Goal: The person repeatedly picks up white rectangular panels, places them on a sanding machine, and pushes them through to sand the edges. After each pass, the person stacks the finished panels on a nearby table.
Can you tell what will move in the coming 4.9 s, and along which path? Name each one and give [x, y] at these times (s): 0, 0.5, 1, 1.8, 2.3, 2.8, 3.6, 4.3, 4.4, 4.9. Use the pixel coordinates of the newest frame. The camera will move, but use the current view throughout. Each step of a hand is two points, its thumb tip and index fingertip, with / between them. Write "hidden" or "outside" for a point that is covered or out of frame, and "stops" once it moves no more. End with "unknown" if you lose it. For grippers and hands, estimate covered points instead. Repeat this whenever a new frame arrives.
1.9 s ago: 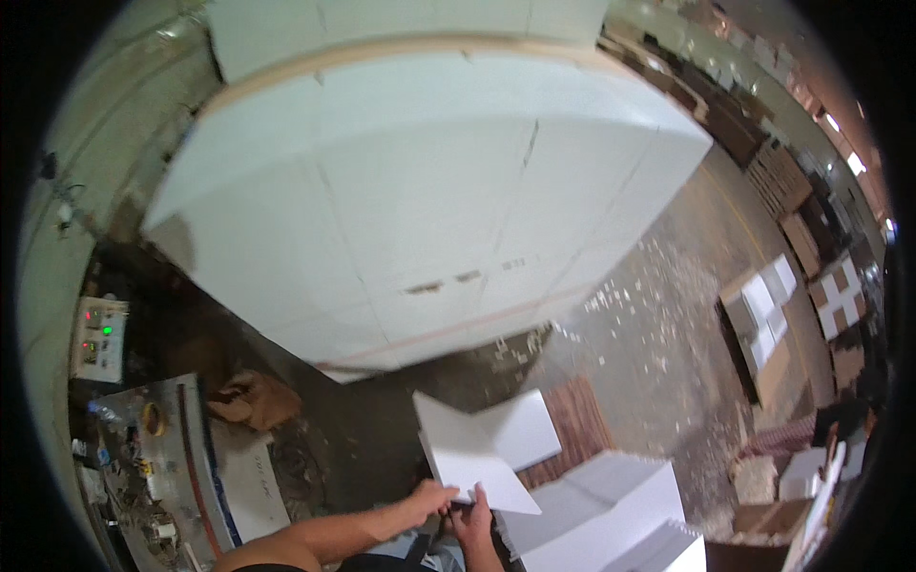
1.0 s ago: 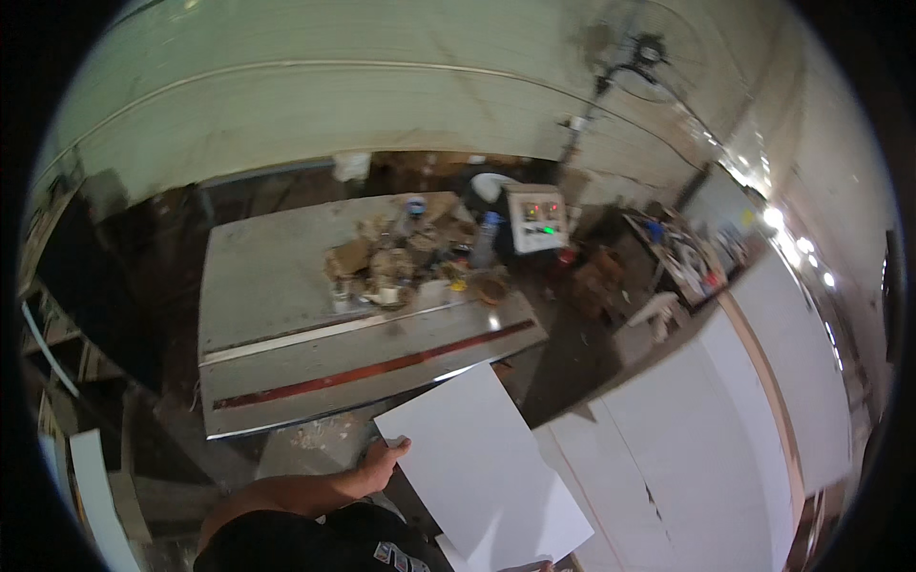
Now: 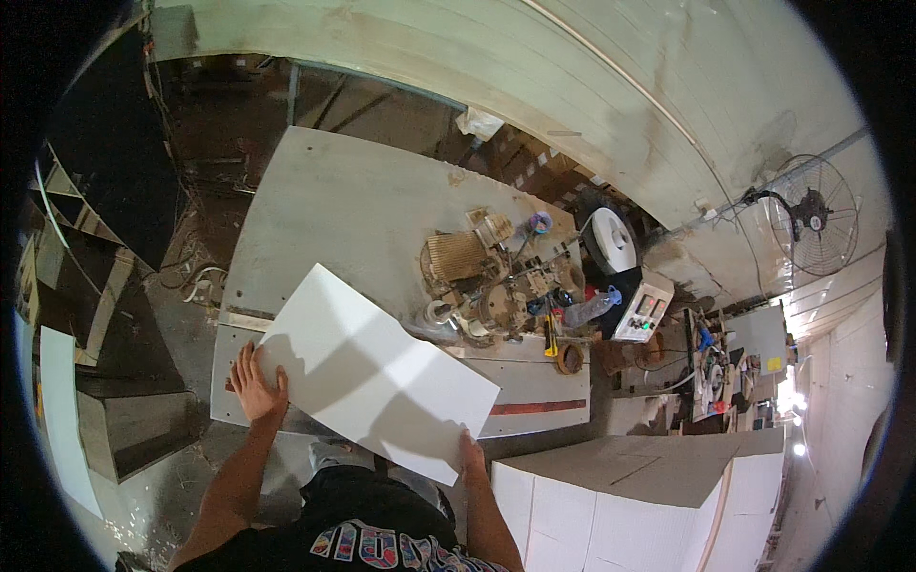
white notched rectangular panel: [372, 375] [377, 375] [387, 374] [385, 374] [389, 374] [453, 411] [492, 410] [452, 393] [445, 393] [405, 387]
left hand: [276, 372]/[256, 347] [276, 369]/[258, 343] [300, 377]/[281, 347] [308, 370]/[289, 342] [301, 367]/[286, 345] [377, 420]/[358, 405] [425, 420]/[408, 410] [372, 404]/[357, 394] [364, 402]/[349, 391] [381, 413]/[358, 397]
right hand: [465, 428]/[454, 434] [463, 428]/[452, 432] [481, 428]/[463, 429] [488, 420]/[471, 418] [468, 435]/[459, 432] [523, 453]/[538, 438] [555, 447]/[567, 430] [530, 438]/[544, 421] [523, 440]/[539, 424] [491, 446]/[512, 430]

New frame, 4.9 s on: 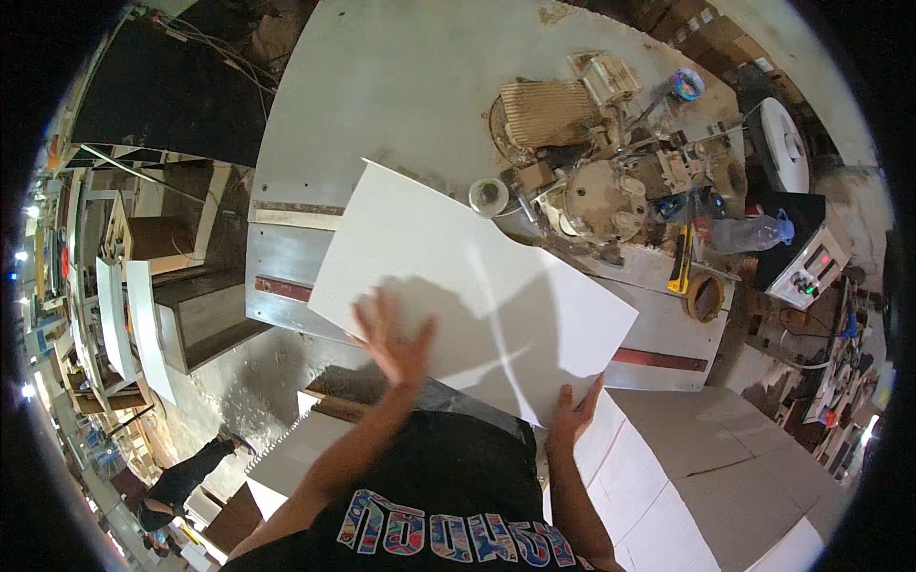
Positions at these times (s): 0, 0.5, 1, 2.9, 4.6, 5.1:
white notched rectangular panel: [469, 289] [431, 277] [396, 263] [352, 219] [327, 315] [337, 309]
left hand: [429, 320]/[401, 298] [423, 308]/[400, 292] [378, 293]/[359, 281] [249, 246]/[256, 254] [216, 260]/[243, 261] [223, 264]/[238, 256]
right hand: [565, 388]/[601, 373] [512, 398]/[541, 349] [477, 391]/[501, 335] [542, 260]/[544, 240] [424, 334]/[446, 301] [410, 303]/[440, 280]

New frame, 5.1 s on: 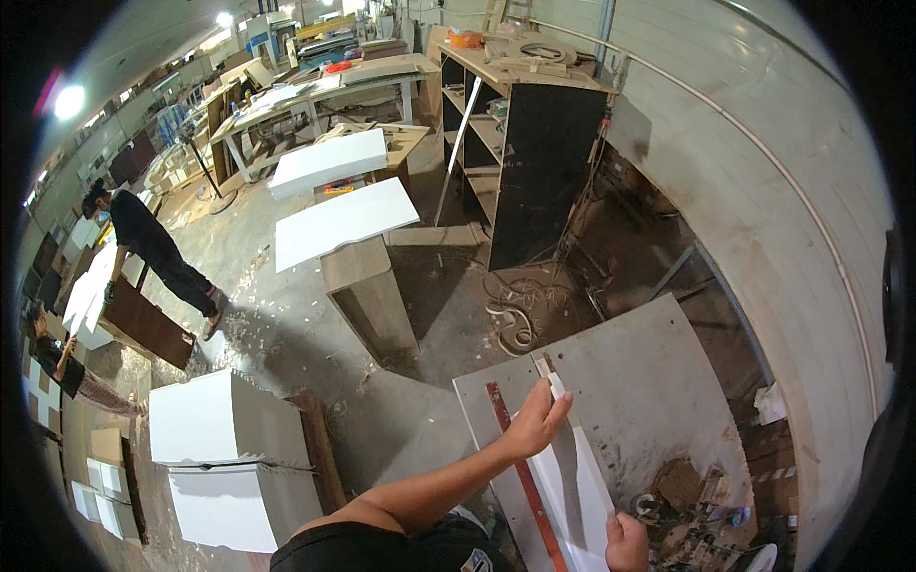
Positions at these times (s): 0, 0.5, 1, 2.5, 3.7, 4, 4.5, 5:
white notched rectangular panel: [575, 486] [573, 493] [590, 504] [594, 509] [688, 529] [689, 530] outside outside
left hand: [567, 396]/[558, 393] [557, 398]/[549, 383] [550, 389]/[552, 395] [555, 405]/[562, 381] outside outside/[736, 566] [742, 563]/[807, 448] [721, 329]/[740, 275]
right hand: [609, 519]/[611, 519] [586, 476]/[615, 459] [597, 472]/[648, 453] outside outside outside outside unknown

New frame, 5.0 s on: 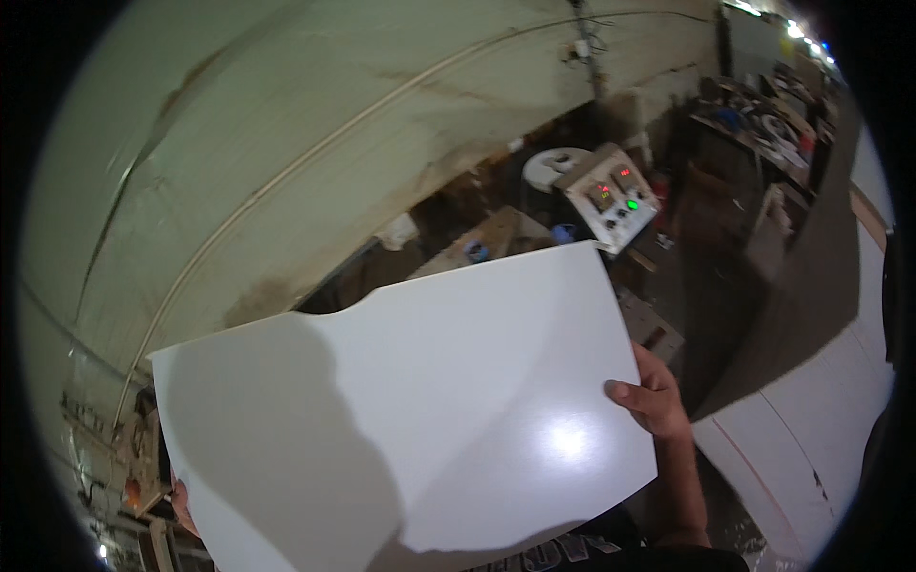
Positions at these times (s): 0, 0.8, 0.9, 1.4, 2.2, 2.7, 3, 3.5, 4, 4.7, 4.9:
white notched rectangular panel: [408, 422] [474, 437] [466, 458] [473, 558] outside hidden outside outside hidden outside outside
left hand: [187, 489]/[176, 455] [308, 492]/[315, 481] [323, 517]/[330, 506] outside outside unknown
right hand: [613, 391]/[593, 342] [601, 374]/[588, 336] [611, 359]/[602, 326] [537, 361]/[517, 327] outside outside outside outside outside outside outside

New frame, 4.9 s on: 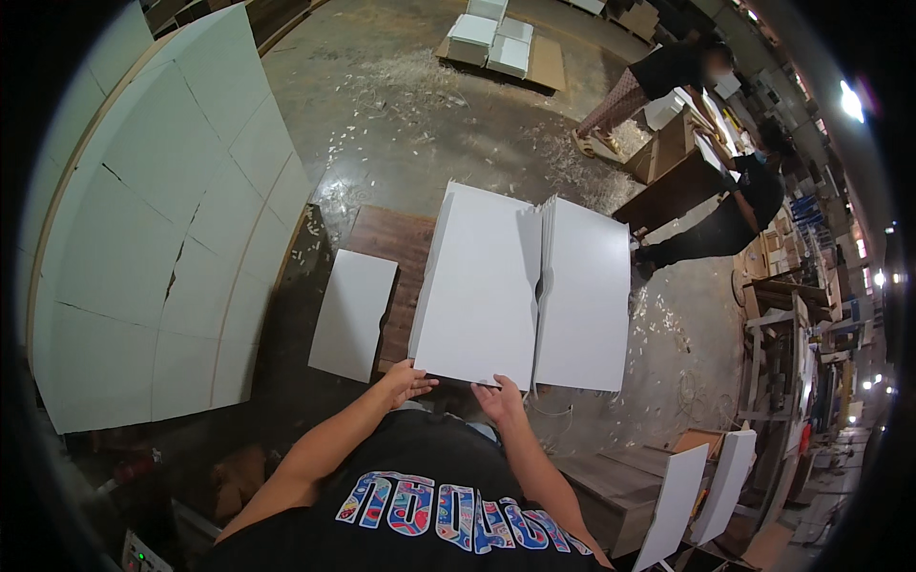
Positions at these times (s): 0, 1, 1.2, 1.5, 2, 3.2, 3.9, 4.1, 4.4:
white notched rectangular panel: [479, 286] [471, 284] [469, 282] [470, 281] [471, 281] [450, 277] stops
left hand: [424, 371]/[427, 365] [432, 360]/[429, 368] [430, 355]/[431, 363] [431, 350]/[432, 356] [429, 347]/[429, 353] [351, 395]/[353, 397] [346, 396]/[342, 396] [337, 374]/[326, 374] [328, 368]/[315, 367]
right hand: [496, 374]/[486, 375] [492, 379]/[489, 385] [494, 374]/[496, 385] [497, 372]/[490, 375] [500, 371]/[490, 372] [456, 386]/[459, 374] [434, 426]/[436, 424] [429, 448]/[429, 445] [433, 448]/[432, 448]

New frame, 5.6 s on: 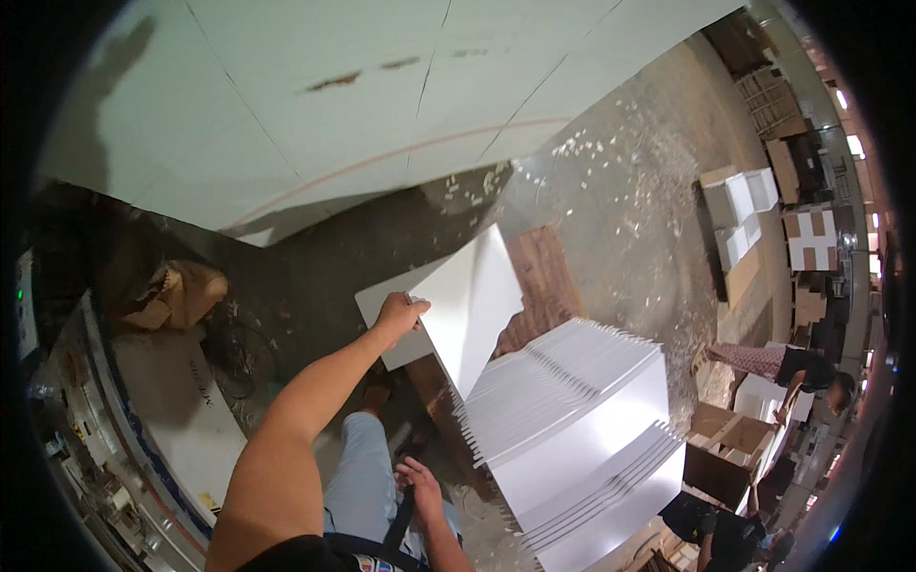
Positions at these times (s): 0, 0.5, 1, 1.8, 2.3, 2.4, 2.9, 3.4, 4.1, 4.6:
white notched rectangular panel: [467, 307] [432, 403] [299, 472] [226, 515] [205, 526] [201, 527] [201, 534] [201, 532] [183, 460] [140, 427]
left hand: [428, 303]/[424, 310] [396, 482]/[409, 474] [261, 513]/[270, 488] [263, 563]/[268, 552] outside outside outside outside [237, 547]/[240, 562] [187, 512]/[194, 531]
right hand: [408, 468]/[407, 460] [429, 456]/[418, 441] [469, 536]/[460, 522] [238, 477]/[246, 468] [180, 437]/[192, 424] [170, 440]/[183, 426] [167, 451]/[183, 434] [175, 457]/[186, 440] [148, 365]/[162, 364] [113, 316]/[108, 296]

